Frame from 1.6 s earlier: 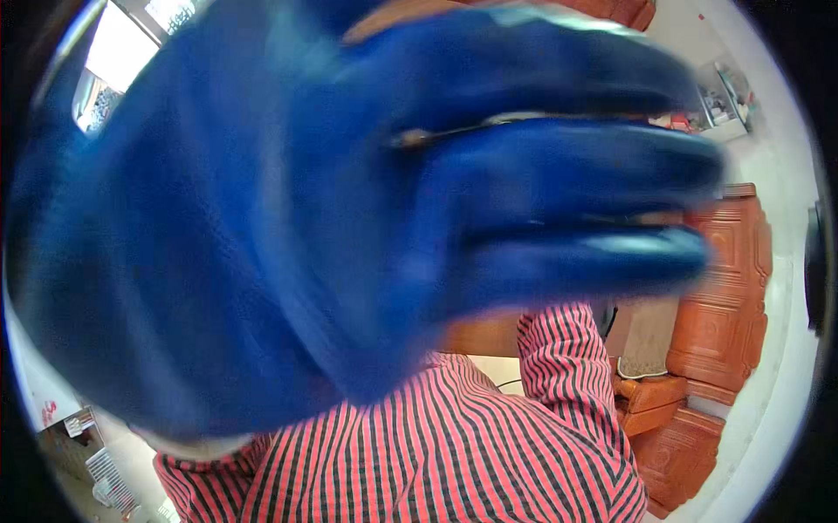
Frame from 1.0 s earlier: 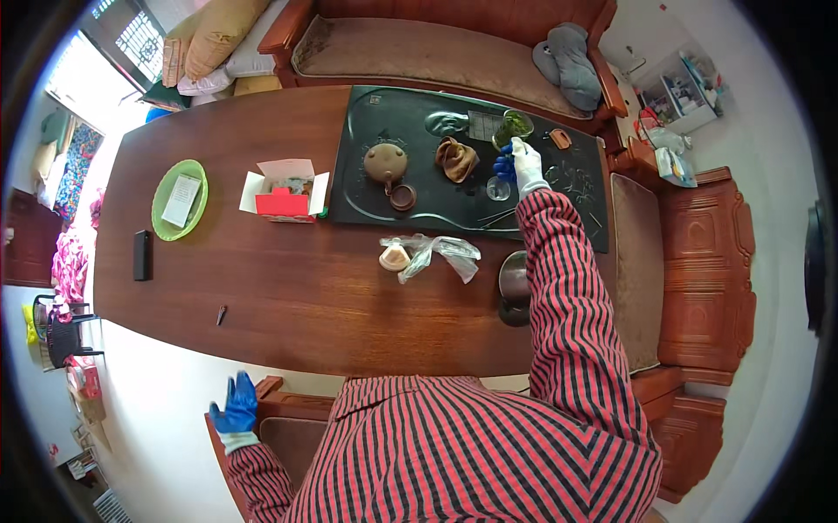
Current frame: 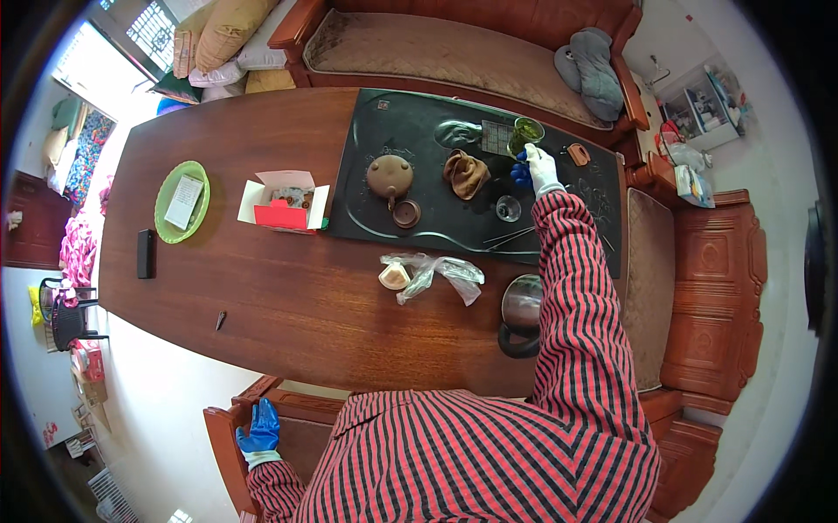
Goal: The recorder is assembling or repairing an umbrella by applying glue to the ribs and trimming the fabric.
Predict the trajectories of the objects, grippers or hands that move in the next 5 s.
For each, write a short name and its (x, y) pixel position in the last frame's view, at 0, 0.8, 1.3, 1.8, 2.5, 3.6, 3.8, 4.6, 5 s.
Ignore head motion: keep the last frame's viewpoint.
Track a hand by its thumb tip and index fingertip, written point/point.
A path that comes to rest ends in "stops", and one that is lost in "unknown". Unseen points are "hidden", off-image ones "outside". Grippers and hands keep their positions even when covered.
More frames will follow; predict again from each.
glass mug of green tea: (525, 135) (522, 131) (520, 131) (523, 127) (463, 193) (444, 236) (447, 261) stops
right hand: (528, 143)/(521, 154) (526, 138)/(522, 151) (524, 137)/(522, 149) (531, 136)/(521, 146) (478, 193)/(469, 204) (459, 234)/(453, 238) (450, 280)/(444, 283) (572, 379)/(592, 385) (561, 359)/(574, 363)

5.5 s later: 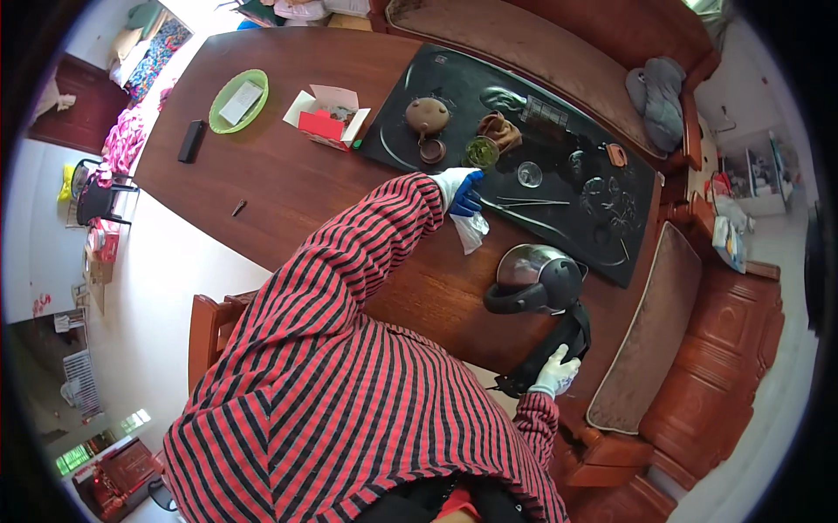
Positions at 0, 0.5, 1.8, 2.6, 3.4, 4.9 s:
glass mug of green tea: (482, 153) (499, 164) (169, 259) (122, 302) (89, 264) (73, 189)
black pouch with cable: (550, 350) (565, 366) (422, 408) (177, 231) (115, 217) (113, 149)
left hand: (483, 172)/(482, 188) (498, 178)/(499, 192) (238, 251)/(249, 250) (168, 312)/(174, 312) (122, 275)/(126, 274) (91, 199)/(94, 198)
right hand: (569, 347)/(575, 361) (581, 360)/(583, 372) (543, 404)/(551, 407) (226, 218)/(229, 212) (136, 205)/(134, 200) (129, 141)/(131, 139)

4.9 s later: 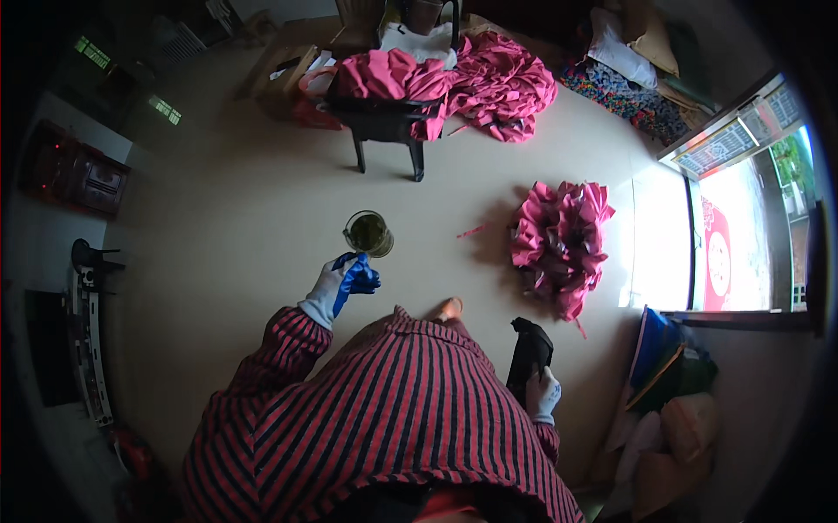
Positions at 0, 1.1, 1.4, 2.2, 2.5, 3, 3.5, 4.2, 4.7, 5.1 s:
glass mug of green tea: (368, 234) (424, 35) (423, 28) (387, 36) (382, 26) (387, 13) (403, 26) (419, 54) (431, 50) (416, 26)
black pouch with cable: (529, 357) (568, 102) (545, 55) (445, 8) (410, 10) (366, 9) (351, 9) (349, 21) (342, 28) (357, 19)
left hand: (363, 253)/(369, 262) (427, 42)/(435, 50) (427, 33)/(436, 38) (402, 36)/(407, 38) (398, 18)/(401, 24) (401, 3)/(405, 6) (417, 16)/(419, 18) (428, 41)/(429, 43) (445, 42)/(440, 45) (430, 19)/(425, 23)
right hand: (537, 366)/(540, 378) (577, 98)/(583, 105) (549, 45)/(555, 48) outside outside outside outside (341, 19)/(339, 16) (336, 26)/(334, 24) (348, 17)/(347, 16)

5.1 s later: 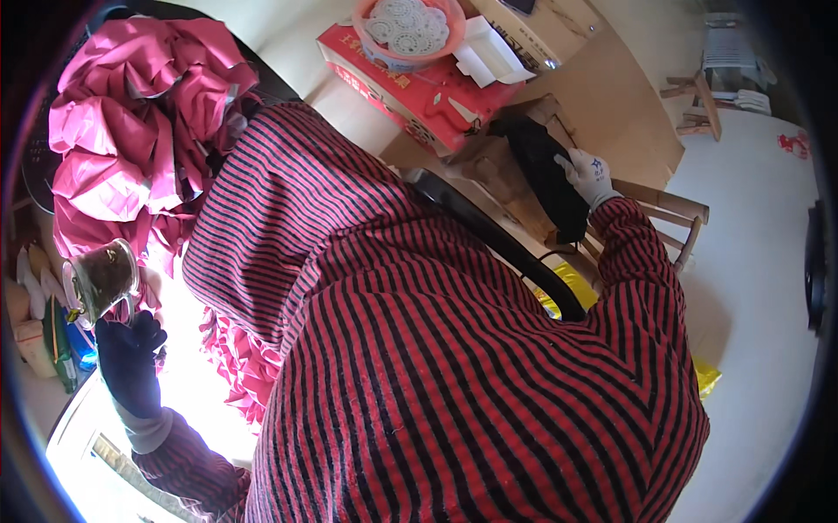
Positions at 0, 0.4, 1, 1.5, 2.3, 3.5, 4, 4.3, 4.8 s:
glass mug of green tea: (102, 278) (134, 250) (134, 251) (152, 217) outside outside stops
black pouch with cable: (545, 175) (566, 171) (564, 173) (558, 185) (555, 139) (555, 139) (555, 139) hidden hidden
left hand: (126, 339)/(125, 315) (146, 302)/(161, 309) (141, 299)/(161, 303) (150, 271)/(177, 268) outside outside outside (378, 38)/(383, 32) (208, 325)/(205, 308)
right hand: (564, 158)/(570, 160) (585, 159)/(591, 167) (588, 160)/(592, 175) (573, 168)/(587, 176) (485, 78)/(489, 83) (545, 44)/(558, 33) (545, 46)/(558, 34) (549, 47)/(559, 36) (329, 9)/outside

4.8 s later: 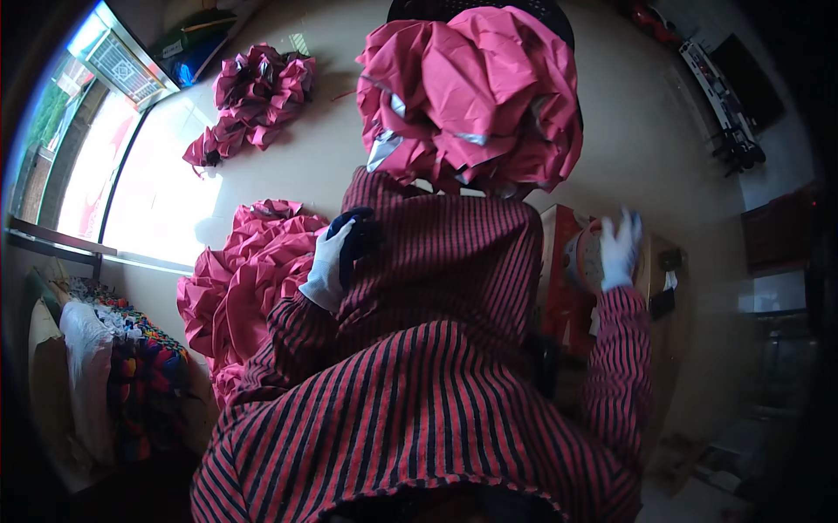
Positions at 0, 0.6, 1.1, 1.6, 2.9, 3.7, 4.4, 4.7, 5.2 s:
pink folding umbrella: hidden hidden hidden (237, 403) (329, 247) (447, 120) (389, 119) (357, 157) (259, 234)
left hand: (356, 224)/(368, 216) (255, 291)/(235, 287) (232, 379)/(211, 388) (237, 410)/(241, 401) unknown
right hand: (608, 220)/(626, 209) (411, 198)/(394, 168) (464, 203)/(466, 181) (461, 201)/(462, 182) (417, 207)/(390, 237) (399, 144)/(377, 173) (389, 220)/(396, 201) (351, 251)/(354, 233) (314, 274)/(331, 269)

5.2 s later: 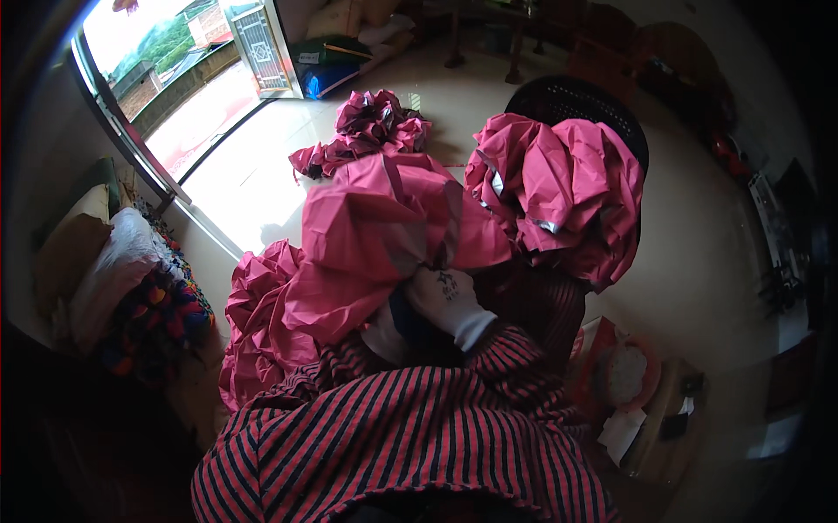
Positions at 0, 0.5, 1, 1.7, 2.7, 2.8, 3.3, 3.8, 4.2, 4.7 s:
pink folding umbrella: (386, 235) (348, 204) (367, 105) (302, 146) (277, 127) (309, 153) (272, 127) (263, 118) (239, 119) (214, 114)
left hand: (367, 243)/(382, 249) (369, 215)/(382, 221) (371, 112)/(395, 127) (327, 129)/(357, 135) (296, 128)/(297, 126) (347, 148)/(336, 138) (301, 124)/(314, 131) (293, 113)/(306, 120) (262, 109)/(278, 114) (240, 95)/(244, 102)
right hand: (415, 283)/(426, 287) (386, 258)/(383, 284) (396, 195)/(393, 225) (381, 220)/(391, 230) (367, 285)/(381, 292) (398, 253)/(402, 279) (402, 243)/(396, 282) (394, 260)/(393, 297) (400, 274)/(401, 309) (376, 288)/(379, 323)

